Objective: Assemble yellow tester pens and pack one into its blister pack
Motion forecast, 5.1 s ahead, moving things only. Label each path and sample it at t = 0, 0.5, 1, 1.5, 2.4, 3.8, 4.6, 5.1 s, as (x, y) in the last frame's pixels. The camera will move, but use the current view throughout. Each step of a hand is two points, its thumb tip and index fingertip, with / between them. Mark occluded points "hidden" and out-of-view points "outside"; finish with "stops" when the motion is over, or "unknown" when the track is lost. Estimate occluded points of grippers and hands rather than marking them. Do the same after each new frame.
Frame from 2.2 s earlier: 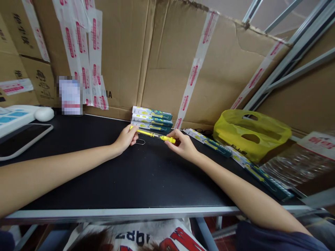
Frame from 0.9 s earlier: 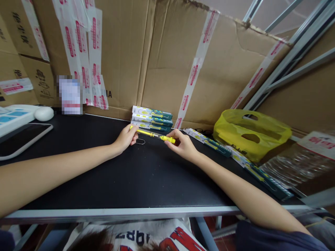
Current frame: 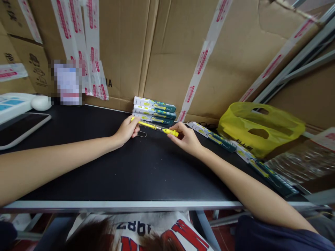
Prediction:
yellow and clear tester pen: (154, 127) (155, 126) (154, 125) (153, 123) (155, 121) (158, 119) (151, 133) (147, 109)
left hand: (140, 118)/(137, 123) (139, 119)/(136, 122) (138, 117)/(135, 122) (137, 117)/(135, 122) (142, 115)/(137, 120) (144, 112)/(139, 119) (153, 138)/(151, 134) (157, 111)/(156, 113)
right hand: (169, 136)/(171, 132) (169, 133)/(173, 128) (172, 132)/(176, 128) (172, 131)/(176, 127) (174, 129)/(176, 125) (175, 129)/(178, 123) (168, 136)/(170, 130) (152, 142)/(148, 135)

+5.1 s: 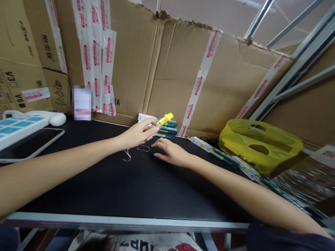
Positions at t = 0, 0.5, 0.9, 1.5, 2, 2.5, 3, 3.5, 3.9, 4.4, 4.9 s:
yellow and clear tester pen: (152, 128) (152, 135) (152, 145) (151, 151) (150, 150) (147, 157) (147, 156) (146, 165) stops
metal wire loop: (143, 148) (151, 153) (158, 158) (168, 157) (170, 148) (170, 149) (173, 147) (175, 139) (174, 137) stops
left hand: (160, 129)/(159, 131) (161, 135)/(161, 133) (164, 140)/(160, 149) (166, 145)/(164, 153) (163, 141)/(158, 149) (165, 147)/(159, 153) (167, 144)/(159, 152) (166, 142)/(162, 156) (163, 142)/(161, 157) (164, 143)/(159, 157) (163, 144)/(160, 160)
right hand: (156, 157)/(151, 150) (143, 155)/(140, 149) (166, 162)/(164, 161) (170, 146)/(165, 140) (173, 144)/(173, 135) (172, 145)/(174, 146) (168, 148)/(174, 143) (169, 146)/(172, 153) (168, 148)/(170, 153) (169, 148)/(170, 155) (167, 151)/(171, 158)

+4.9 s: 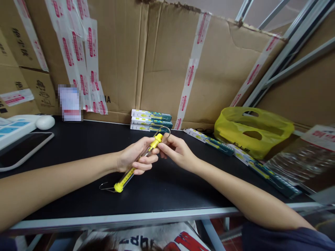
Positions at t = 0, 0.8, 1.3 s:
yellow and clear tester pen: (139, 162) (157, 142) (179, 133)
left hand: (156, 138)/(154, 154) (161, 146)/(156, 147) (165, 164)/(167, 157)
right hand: (161, 145)/(165, 151) (171, 128)/(167, 128) (195, 107)/(186, 115)

